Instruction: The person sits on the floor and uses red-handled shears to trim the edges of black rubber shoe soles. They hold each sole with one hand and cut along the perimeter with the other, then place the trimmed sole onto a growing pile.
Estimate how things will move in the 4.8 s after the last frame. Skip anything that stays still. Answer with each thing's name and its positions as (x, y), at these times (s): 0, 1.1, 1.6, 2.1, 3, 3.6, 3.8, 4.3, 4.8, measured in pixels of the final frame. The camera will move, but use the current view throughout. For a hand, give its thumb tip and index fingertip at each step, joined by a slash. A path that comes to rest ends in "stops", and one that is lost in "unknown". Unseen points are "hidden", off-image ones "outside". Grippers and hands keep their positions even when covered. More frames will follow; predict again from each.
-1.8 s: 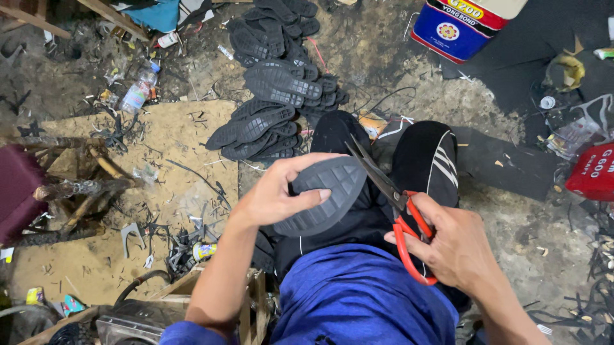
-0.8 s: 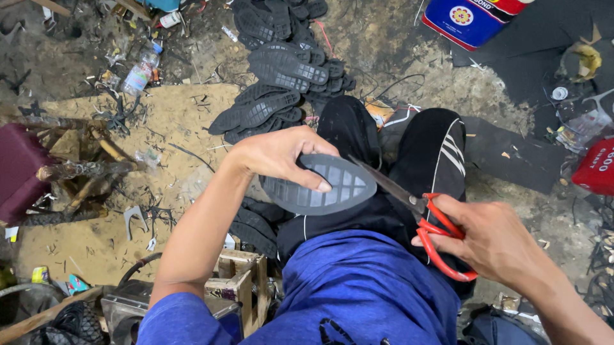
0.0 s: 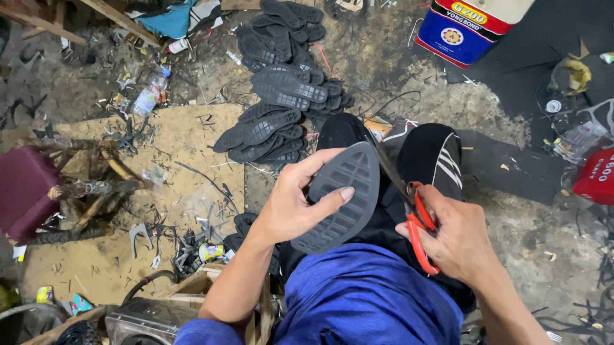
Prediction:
red-handled shears: (410, 203) (390, 204) (387, 205) (389, 209) (397, 206) (392, 210) (395, 213) (404, 224) (390, 206)
black rubber shoe sole: (338, 199) (277, 136) (286, 142) (294, 139) (319, 145) (323, 158) (323, 164) (309, 156) (333, 173)
left hand: (346, 194)/(352, 157) (324, 161)/(294, 140) (330, 166)/(303, 144) (330, 168)/(306, 141) (344, 201)/(332, 158) (311, 153)/(322, 143) (315, 152)/(315, 133) (317, 157)/(286, 114) (342, 175)/(313, 145)
right hand: (399, 228)/(415, 197) (370, 238)/(401, 198) (364, 239)/(396, 204) (374, 246)/(395, 215) (389, 239)/(404, 219) (382, 250)/(403, 208) (381, 251)/(406, 208) (394, 264)/(415, 217) (375, 244)/(406, 208)

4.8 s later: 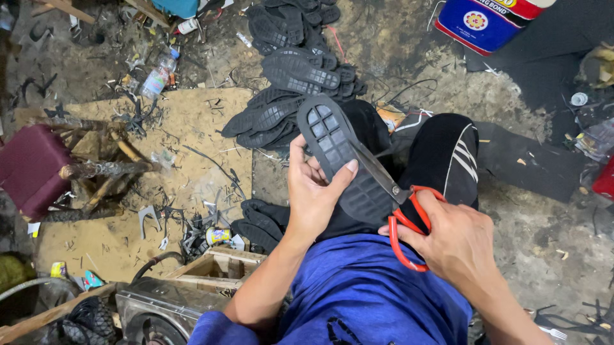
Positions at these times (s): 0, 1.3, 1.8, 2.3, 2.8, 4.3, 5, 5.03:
red-handled shears: (400, 197) (389, 206) (391, 196) (394, 194) (399, 190) (424, 201) (395, 201) (394, 200)
black rubber shoe sole: (343, 161) (333, 170) (333, 181) (330, 185) (334, 195) (309, 199) (293, 141) (291, 141)
left hand: (353, 164)/(324, 132) (325, 150)/(314, 127) (335, 164)/(328, 132) (334, 170)/(333, 135) (343, 187)/(347, 154) (329, 196)/(342, 180) (324, 157)/(297, 130) (326, 158)/(296, 130)
right hand: (383, 234)/(416, 200) (377, 247)/(400, 200) (371, 235)/(402, 188) (373, 234)/(405, 189) (379, 228)/(415, 186) (425, 233)/(448, 204) (375, 238)/(408, 197) (374, 237)/(408, 196)

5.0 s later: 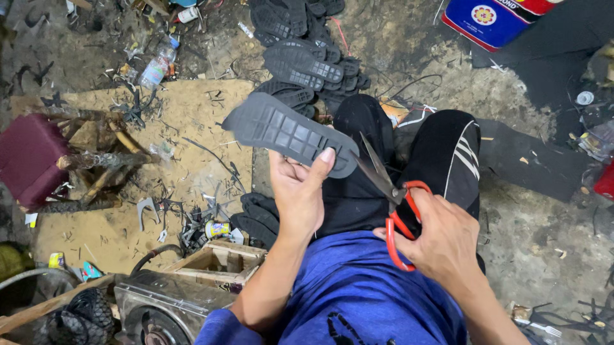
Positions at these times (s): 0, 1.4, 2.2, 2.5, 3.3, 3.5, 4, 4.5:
red-handled shears: (396, 197) (394, 200) (396, 192) (418, 185) (440, 185) (439, 187) (454, 216) (438, 205)
black rubber shoe sole: (293, 135) (305, 128) (329, 143) (308, 130) (253, 183) stops
left hand: (329, 154)/(299, 124) (340, 167)/(309, 122) (351, 170)/(328, 137) (324, 155)/(301, 123) (328, 214)/(324, 207) (329, 191)/(324, 185) (302, 117)/(292, 116) (269, 108)/(259, 108)
right hand: (374, 234)/(410, 194) (377, 239)/(408, 197) (375, 224)/(403, 201) (405, 209)/(421, 198) (430, 203)/(430, 201) (429, 208)/(429, 205) (442, 230)/(440, 230) (427, 220)/(424, 222)

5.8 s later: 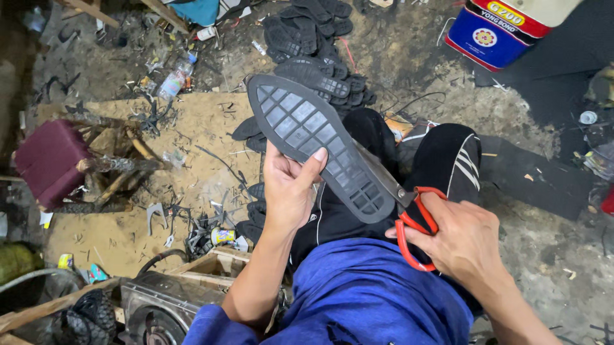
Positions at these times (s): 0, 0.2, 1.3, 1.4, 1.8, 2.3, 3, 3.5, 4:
red-handled shears: (405, 199) (403, 199) (399, 206) (399, 206) (414, 211) (410, 206) (404, 199) (398, 208) (395, 207)
black rubber shoe sole: (319, 146) (312, 144) (324, 151) (324, 152) (315, 145) (320, 148) (339, 160) (322, 157) (324, 161)
left hand: (321, 152)/(300, 124) (321, 155)/(298, 125) (328, 162)/(309, 131) (325, 161)/(308, 131) (315, 155)/(296, 125) (328, 162)/(306, 131) (349, 180)/(330, 147) (324, 155)/(305, 130) (325, 157)/(304, 133)
right hand: (388, 238)/(423, 205) (388, 238)/(420, 204) (388, 240)/(409, 221) (393, 237)/(409, 225) (400, 247)/(432, 207) (395, 244)/(429, 209) (384, 236)/(417, 202) (382, 248)/(408, 207) (373, 244)/(406, 215)

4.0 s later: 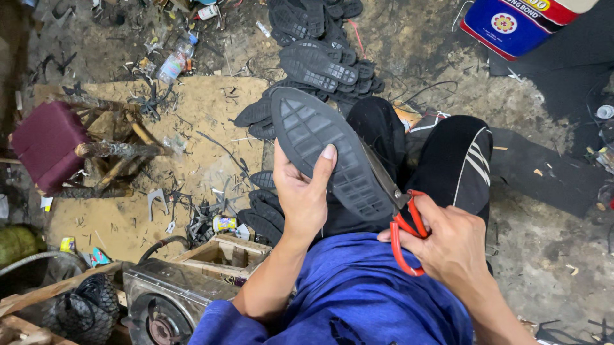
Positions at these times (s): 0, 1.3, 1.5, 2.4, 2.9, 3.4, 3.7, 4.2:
red-handled shears: (401, 201) (410, 193) (411, 195) (414, 186) (431, 207) (431, 153) (437, 154) (417, 200)
black rubber shoe sole: (331, 153) (350, 174) (347, 171) (342, 187) (338, 185) (374, 175) (369, 159) (308, 131)
left hand: (332, 149)/(310, 123) (357, 171)/(339, 120) (355, 170)/(339, 118) (349, 193)/(358, 142) (343, 192)/(359, 155) (358, 168)/(356, 156) (359, 184)/(376, 167) (332, 146)/(312, 126)
right hand: (378, 238)/(412, 209) (386, 230)/(417, 200) (390, 232)/(418, 215) (392, 229)/(424, 184) (415, 244)/(442, 218) (399, 182)/(406, 166) (396, 179)/(408, 163) (395, 230)/(420, 195)

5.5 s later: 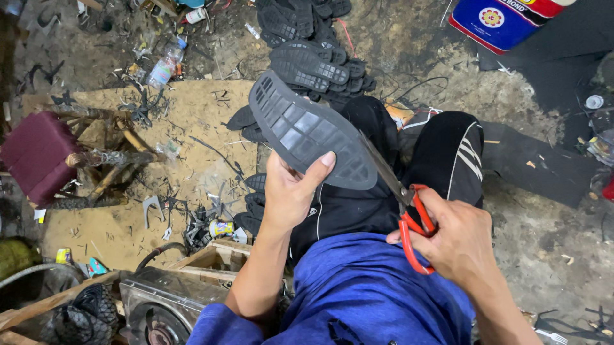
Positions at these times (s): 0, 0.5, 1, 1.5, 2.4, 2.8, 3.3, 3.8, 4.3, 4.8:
red-handled shears: (405, 199) (405, 196) (399, 203) (416, 198) (430, 173) (434, 180) (409, 221) (405, 222) (402, 215) (402, 211)
black rubber shoe sole: (311, 133) (314, 135) (318, 138) (319, 124) (364, 180) (376, 185) (304, 111) (318, 127) (333, 147) (342, 168)
left hand: (331, 158)/(317, 127) (334, 162)/(329, 134) (328, 153)/(322, 126) (319, 152)/(327, 120) (345, 169)/(353, 162) (347, 165)/(367, 149) (319, 149)/(292, 114) (329, 160)/(305, 122) (349, 173)/(320, 125) (349, 174)/(327, 135)
right hand: (385, 237)/(416, 207) (387, 237)/(416, 207) (385, 237)/(406, 204) (399, 229)/(414, 208) (442, 200)/(401, 195) (392, 214)/(405, 191) (405, 253)/(415, 226) (391, 246)/(414, 240) (394, 232)/(400, 229) (386, 230)/(399, 221)

